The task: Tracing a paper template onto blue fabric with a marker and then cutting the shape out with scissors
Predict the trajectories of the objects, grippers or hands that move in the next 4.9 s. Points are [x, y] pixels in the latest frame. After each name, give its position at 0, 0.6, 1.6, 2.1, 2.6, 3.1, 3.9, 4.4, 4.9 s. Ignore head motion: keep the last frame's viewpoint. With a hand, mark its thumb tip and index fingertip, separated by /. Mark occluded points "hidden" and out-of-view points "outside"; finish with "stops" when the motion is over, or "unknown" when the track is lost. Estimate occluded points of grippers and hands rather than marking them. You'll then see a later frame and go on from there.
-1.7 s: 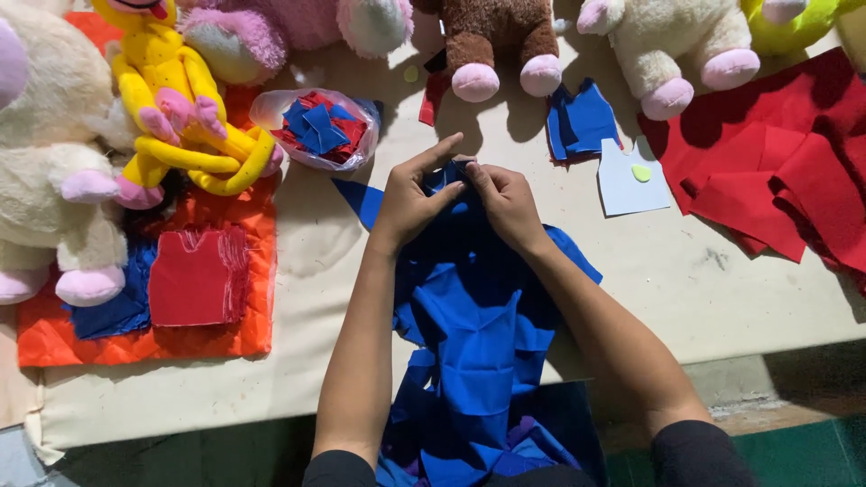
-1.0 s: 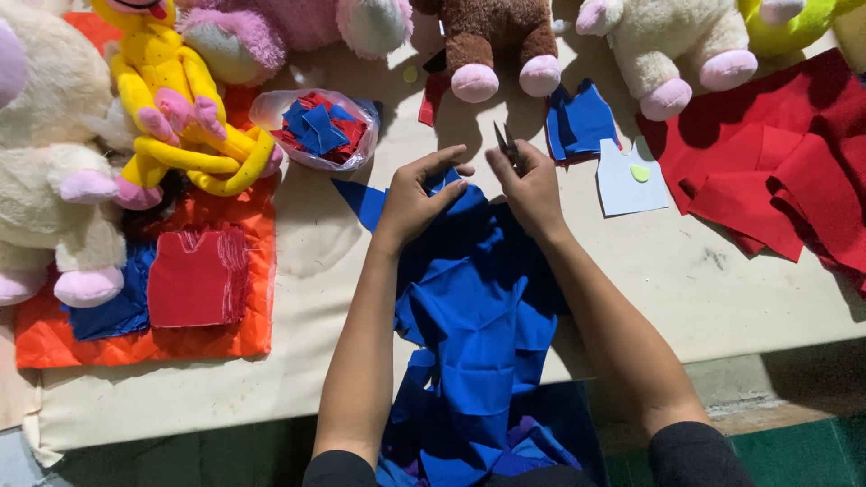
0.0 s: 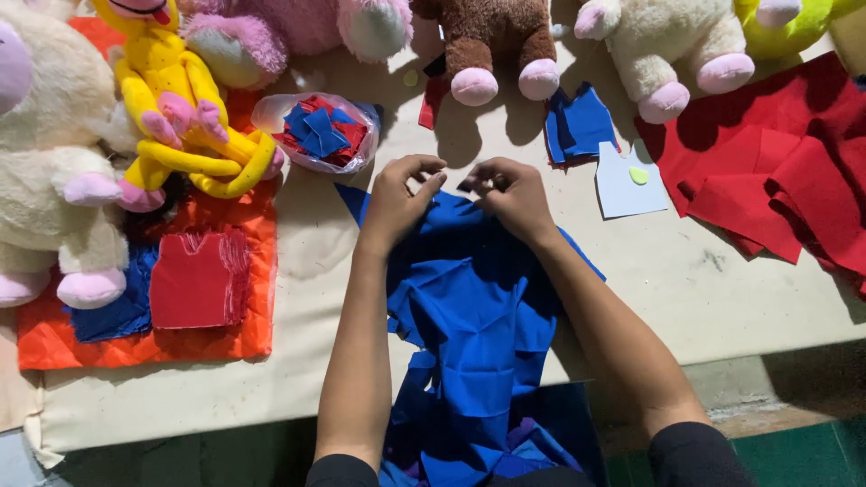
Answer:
large blue fabric with traced outline: [470, 318] [470, 318] [473, 309] [470, 287] [470, 297] [468, 296] [475, 301] [480, 286] [463, 256]
small black thread snips: [480, 183] [496, 161] [488, 194] [542, 150] [513, 165] [507, 172] [487, 184] [537, 150] [558, 147]
left hand: [447, 177]/[447, 163] [345, 143]/[346, 133] [440, 164]/[433, 153] [434, 185]/[433, 136] [492, 232]/[452, 156] [493, 232]/[446, 158] [488, 267]/[479, 175] [485, 191]/[462, 146] [475, 311]/[483, 312]
right hand: [467, 183]/[468, 172] [470, 169]/[470, 164] [474, 206]/[479, 199] [503, 159]/[525, 137] [500, 173]/[505, 159] [503, 181]/[495, 170] [489, 188]/[491, 175] [506, 153]/[526, 162] [544, 137]/[560, 147]

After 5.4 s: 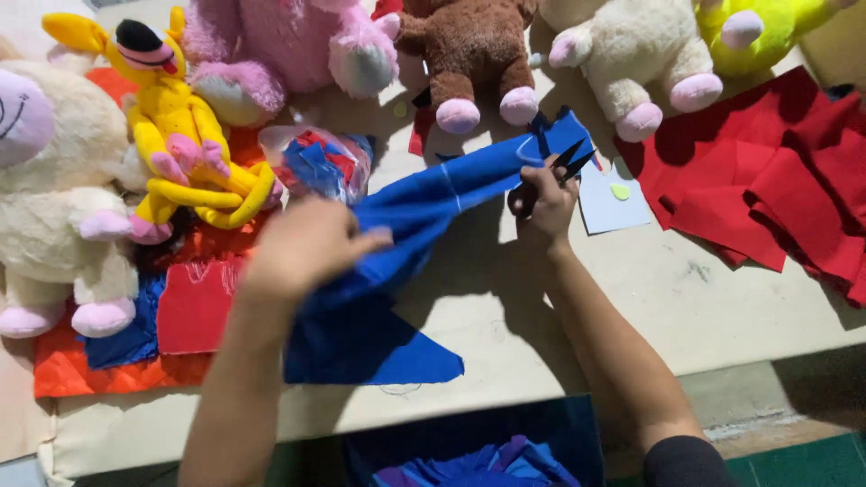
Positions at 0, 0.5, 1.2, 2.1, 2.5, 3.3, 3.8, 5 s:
large blue fabric with traced outline: [392, 257] [396, 270] [365, 244] [457, 166] [419, 225] [399, 235] [400, 236] [395, 241]
small black thread snips: [558, 170] [550, 165] [510, 209] [554, 184] [570, 175] [519, 167] [524, 165] [478, 213]
left hand: [392, 242]/[346, 264] [531, 280]/[513, 286] [457, 221]/[477, 257] [487, 122]/[459, 130] [430, 224]/[438, 190] [434, 189]/[433, 188] [466, 190]/[471, 172] [464, 195]/[448, 154]
right hand: [524, 166]/[536, 177] [513, 162]/[524, 174] [480, 194]/[486, 218] [572, 155]/[601, 123] [628, 152]/[572, 154] [484, 163]/[493, 164] [491, 155]/[499, 159] [478, 200]/[466, 211]

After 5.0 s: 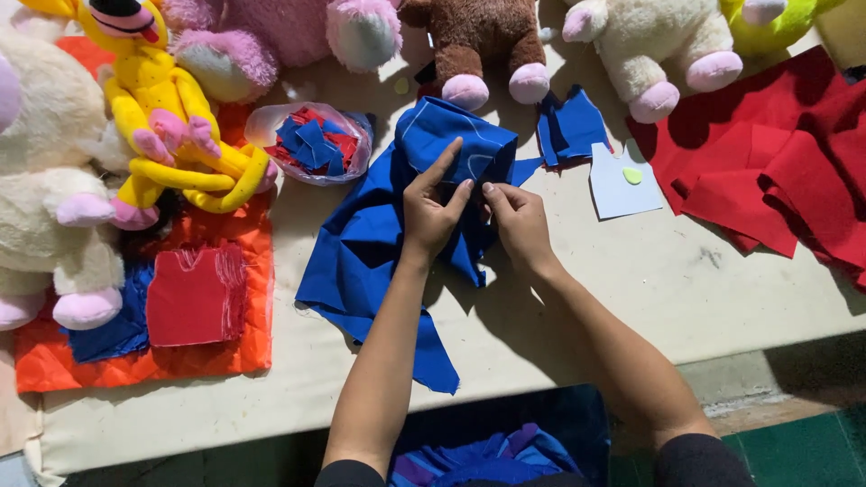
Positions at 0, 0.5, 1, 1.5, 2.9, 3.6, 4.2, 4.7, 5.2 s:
right hand: [486, 186]/[473, 198] [484, 186]/[472, 195] [488, 184]/[481, 189] [484, 184]/[479, 191] [488, 182]/[490, 182] [487, 182]/[482, 188] [486, 181]/[478, 199] stops

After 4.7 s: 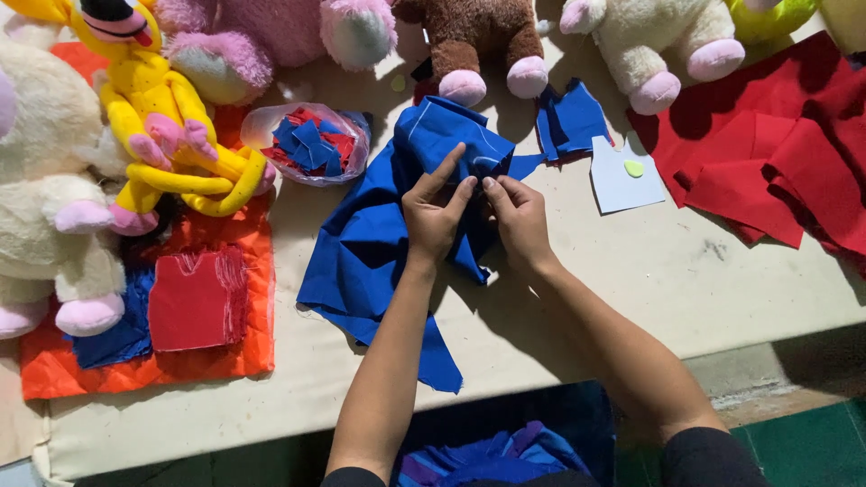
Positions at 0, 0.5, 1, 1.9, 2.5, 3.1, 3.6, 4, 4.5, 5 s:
small black thread snips: [483, 192] [484, 191] [487, 198] [463, 186] [465, 199] stops
left hand: [472, 181]/[453, 146] [478, 180]/[454, 139] [480, 183]/[456, 144] [435, 162]/[404, 131] [444, 185]/[412, 124] [452, 188]/[421, 125] [456, 193]/[422, 125] [458, 193]/[422, 124] [457, 198]/[421, 126] [461, 203]/[427, 128]
right hand: [486, 178]/[481, 200] [490, 178]/[479, 194] [493, 179]/[482, 194] [470, 192]/[463, 177] [471, 193]/[460, 195] stops

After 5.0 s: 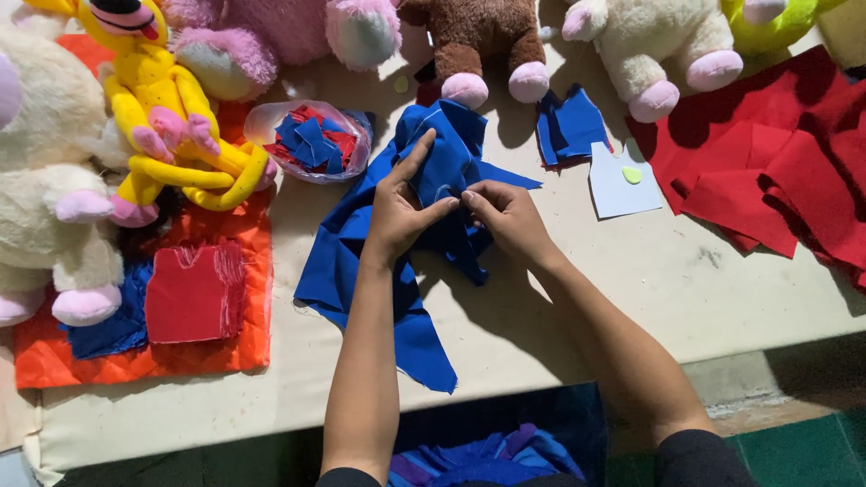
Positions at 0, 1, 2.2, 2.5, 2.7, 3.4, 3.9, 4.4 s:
small black thread snips: [463, 204] [464, 213] [466, 224] [469, 225] [488, 204] [503, 167] [500, 178] [520, 154]
left hand: [461, 204]/[430, 129] [460, 220]/[439, 140] [467, 245]/[463, 161] [461, 235]/[450, 151] [455, 222]/[443, 148] [321, 125]/[322, 113] [464, 186]/[433, 210] [436, 167]/[431, 179]
right hand: [467, 191]/[456, 198] [463, 198]/[454, 209] [462, 218]/[479, 233] [467, 219]/[477, 235] [473, 208]/[478, 212] [488, 167]/[490, 174] [480, 176]/[485, 168] [496, 159]/[498, 164]

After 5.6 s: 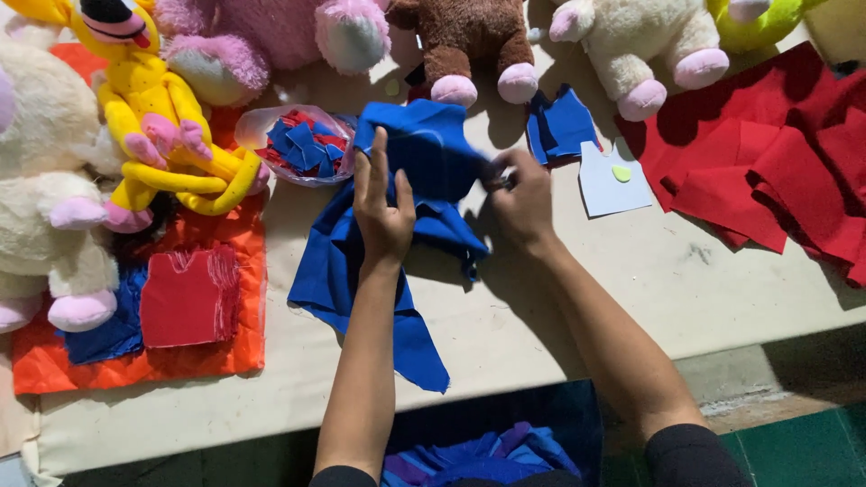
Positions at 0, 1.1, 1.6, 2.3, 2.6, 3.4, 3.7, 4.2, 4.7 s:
large blue fabric with traced outline: [395, 223] [427, 178] [413, 179] [429, 159] [502, 74] [454, 177] [440, 195] [447, 192] [449, 193]
small black thread snips: [502, 176] [515, 163] [490, 205] hidden hidden [546, 161] [486, 166] hidden hidden
left hand: [397, 172]/[381, 134] [415, 178]/[435, 153] [373, 180]/[369, 132] [399, 194]/[400, 134] [404, 121]/[381, 36] [429, 205]/[437, 169] [444, 239]/[476, 218] [460, 274]/[476, 271] [434, 240]/[456, 200]
right hand: [485, 173]/[489, 168] [499, 173]/[506, 161] [474, 227]/[469, 220] [494, 116]/[502, 85] [642, 31]/[656, 83] [522, 156]/[539, 138] [476, 164]/[463, 138] [408, 220]/[413, 193] [440, 138]/[438, 140]

